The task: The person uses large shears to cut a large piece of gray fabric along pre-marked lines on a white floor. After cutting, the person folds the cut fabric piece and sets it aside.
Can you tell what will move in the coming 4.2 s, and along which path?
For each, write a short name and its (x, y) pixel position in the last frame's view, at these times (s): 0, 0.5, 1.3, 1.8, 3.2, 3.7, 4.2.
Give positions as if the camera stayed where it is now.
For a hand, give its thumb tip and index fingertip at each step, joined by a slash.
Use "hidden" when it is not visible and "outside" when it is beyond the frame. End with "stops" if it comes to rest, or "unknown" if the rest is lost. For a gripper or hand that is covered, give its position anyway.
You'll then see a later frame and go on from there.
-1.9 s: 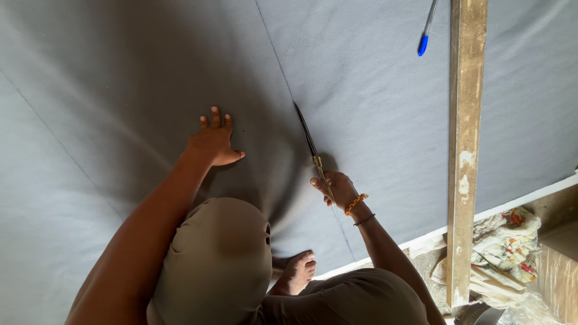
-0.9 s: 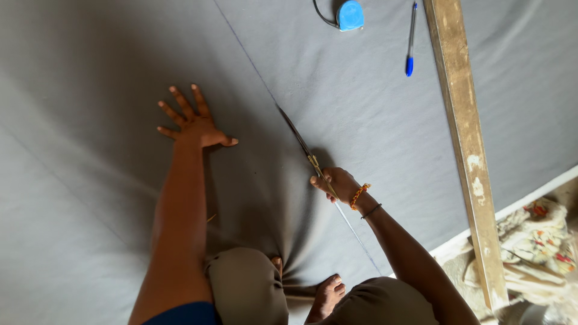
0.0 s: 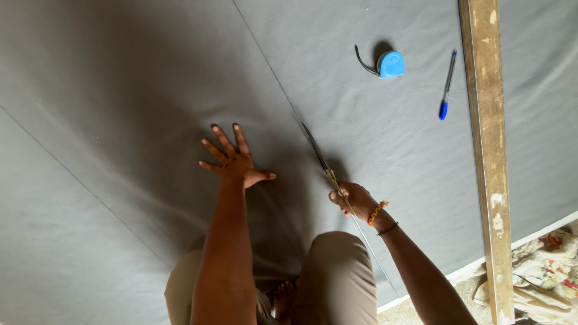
large brass-handled shears: (329, 172) (320, 154) (314, 138) (306, 122) (287, 79) (276, 61) (264, 40)
left hand: (275, 177)/(233, 126) (276, 174)/(235, 123) (274, 173)/(240, 128) (273, 173)/(241, 129) (191, 9)/(156, 6) (191, 14)/(159, 11) (193, 17)/(163, 15)
right hand: (327, 192)/(333, 197) (319, 174)/(326, 182) (310, 157)/(325, 167) (301, 142)/(316, 152) (281, 100)/(295, 111) (268, 81)/(284, 96) (257, 62)/(273, 78)

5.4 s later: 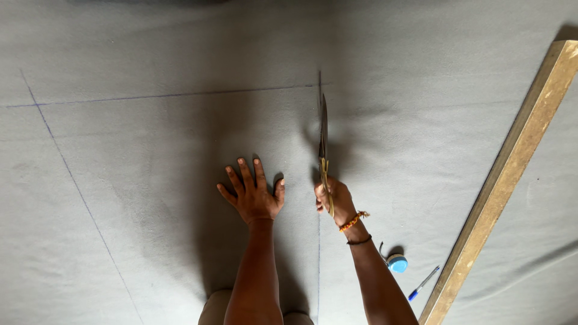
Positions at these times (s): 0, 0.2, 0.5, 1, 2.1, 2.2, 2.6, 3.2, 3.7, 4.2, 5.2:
large brass-handled shears: (323, 161) (323, 153) (322, 150) (320, 150) (388, 88) (387, 86) (390, 85) (363, 89) (359, 89) (351, 88) (315, 88)
left hand: (281, 180)/(257, 159) (282, 179)/(257, 157) (280, 178)/(256, 158) (281, 176)/(256, 156) (291, 183)/(270, 163) (291, 183)/(270, 164) stops
right hand: (316, 185)/(316, 193) (314, 179)/(316, 189) (311, 172)/(313, 183) (314, 175)/(316, 187) (414, 111)/(437, 96) (414, 109)/(438, 93) (414, 107)/(442, 94) (389, 110)/(409, 96) (388, 111)/(410, 97) (376, 109)/(396, 97) (338, 109)/(354, 93)

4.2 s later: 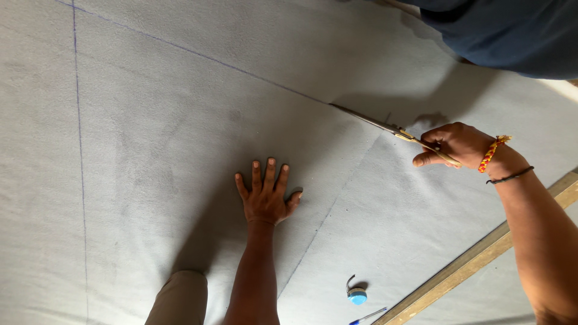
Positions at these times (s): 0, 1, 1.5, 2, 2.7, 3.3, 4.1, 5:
large brass-handled shears: (399, 132) (371, 119) (344, 110) (312, 99) (279, 87) (249, 71) (202, 52) (148, 34)
left hand: (298, 193)/(286, 167) (301, 193)/(289, 166) (300, 191)/(290, 164) (299, 191)/(290, 165) (306, 195)/(299, 168) (309, 198)/(304, 170) (309, 193)/(301, 166) outside
right hand: (414, 163)/(436, 161) (385, 151)/(407, 143) (357, 141)/(382, 132) (325, 132)/(350, 122) (292, 123)/(317, 107) (263, 110)/(287, 97) (216, 90)/(247, 83) (161, 70)/(193, 67)

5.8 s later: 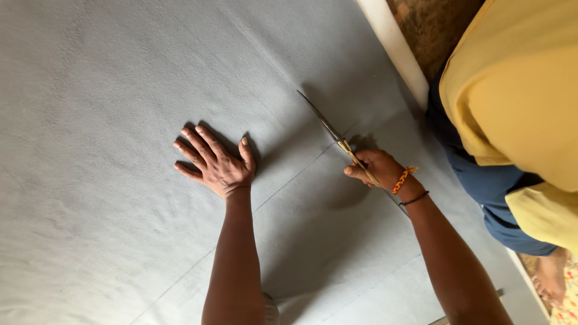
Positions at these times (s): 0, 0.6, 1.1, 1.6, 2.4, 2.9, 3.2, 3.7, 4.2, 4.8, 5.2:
large brass-handled shears: (341, 143) (336, 131) (320, 114) (304, 96) (262, 48) (237, 20) (227, 13) outside outside outside (255, 51)
left hand: (243, 136)/(196, 127) (245, 136)/(201, 127) (246, 137)/(202, 128) (248, 138)/(206, 129) (251, 141)/(210, 128) (250, 140)/(210, 128) (251, 141)/(213, 130) stops
right hand: (344, 172)/(359, 174) (338, 161)/(350, 162) (321, 144)/(337, 149) (304, 126)/(324, 133) (266, 80)/(292, 90) (243, 52)/(274, 66) (232, 45)/(264, 61) (202, 15)/(242, 34) outside/(228, 15) outside/(226, 12) (250, 93)/(266, 87)

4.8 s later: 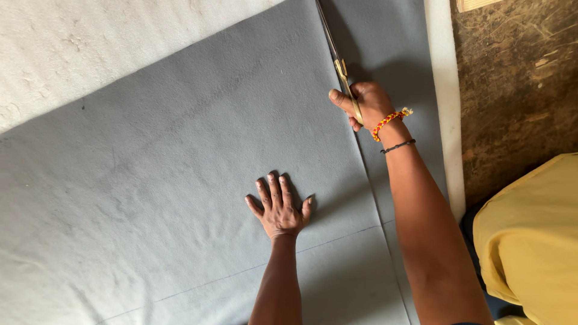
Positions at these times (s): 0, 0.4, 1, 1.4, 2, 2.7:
large brass-handled shears: (340, 66) (354, 141) (355, 288) (353, 287) (350, 286) (350, 280)
left hand: (309, 197)/(283, 174) (309, 198)/(283, 174) (311, 197)/(284, 173) (309, 194)/(281, 170) (314, 198)/(289, 169) (306, 220)/(282, 174)
right hand: (330, 92)/(349, 110) (337, 169)/(350, 169) (333, 292)/(348, 298) (323, 294)/(347, 292) (323, 258)/(335, 248) (326, 291)/(349, 294)

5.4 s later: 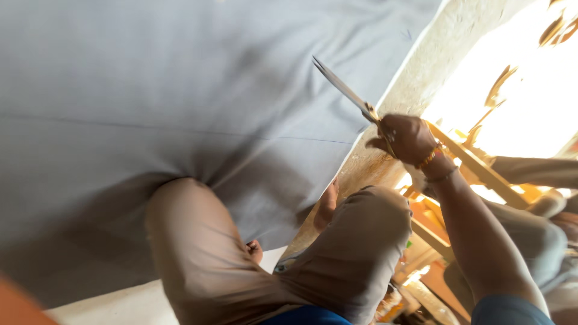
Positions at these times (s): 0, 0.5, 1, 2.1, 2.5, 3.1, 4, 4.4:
large brass-handled shears: (370, 112) (382, 146) (395, 143) (381, 157) (377, 151) (374, 147) (373, 146) (370, 150)
right hand: (366, 146)/(384, 133) (383, 172)/(389, 165) (396, 166)/(398, 159) (389, 176)/(394, 169) (387, 167)/(388, 159) (383, 163)/(390, 156) (382, 162)/(391, 156) (379, 166)/(387, 158)

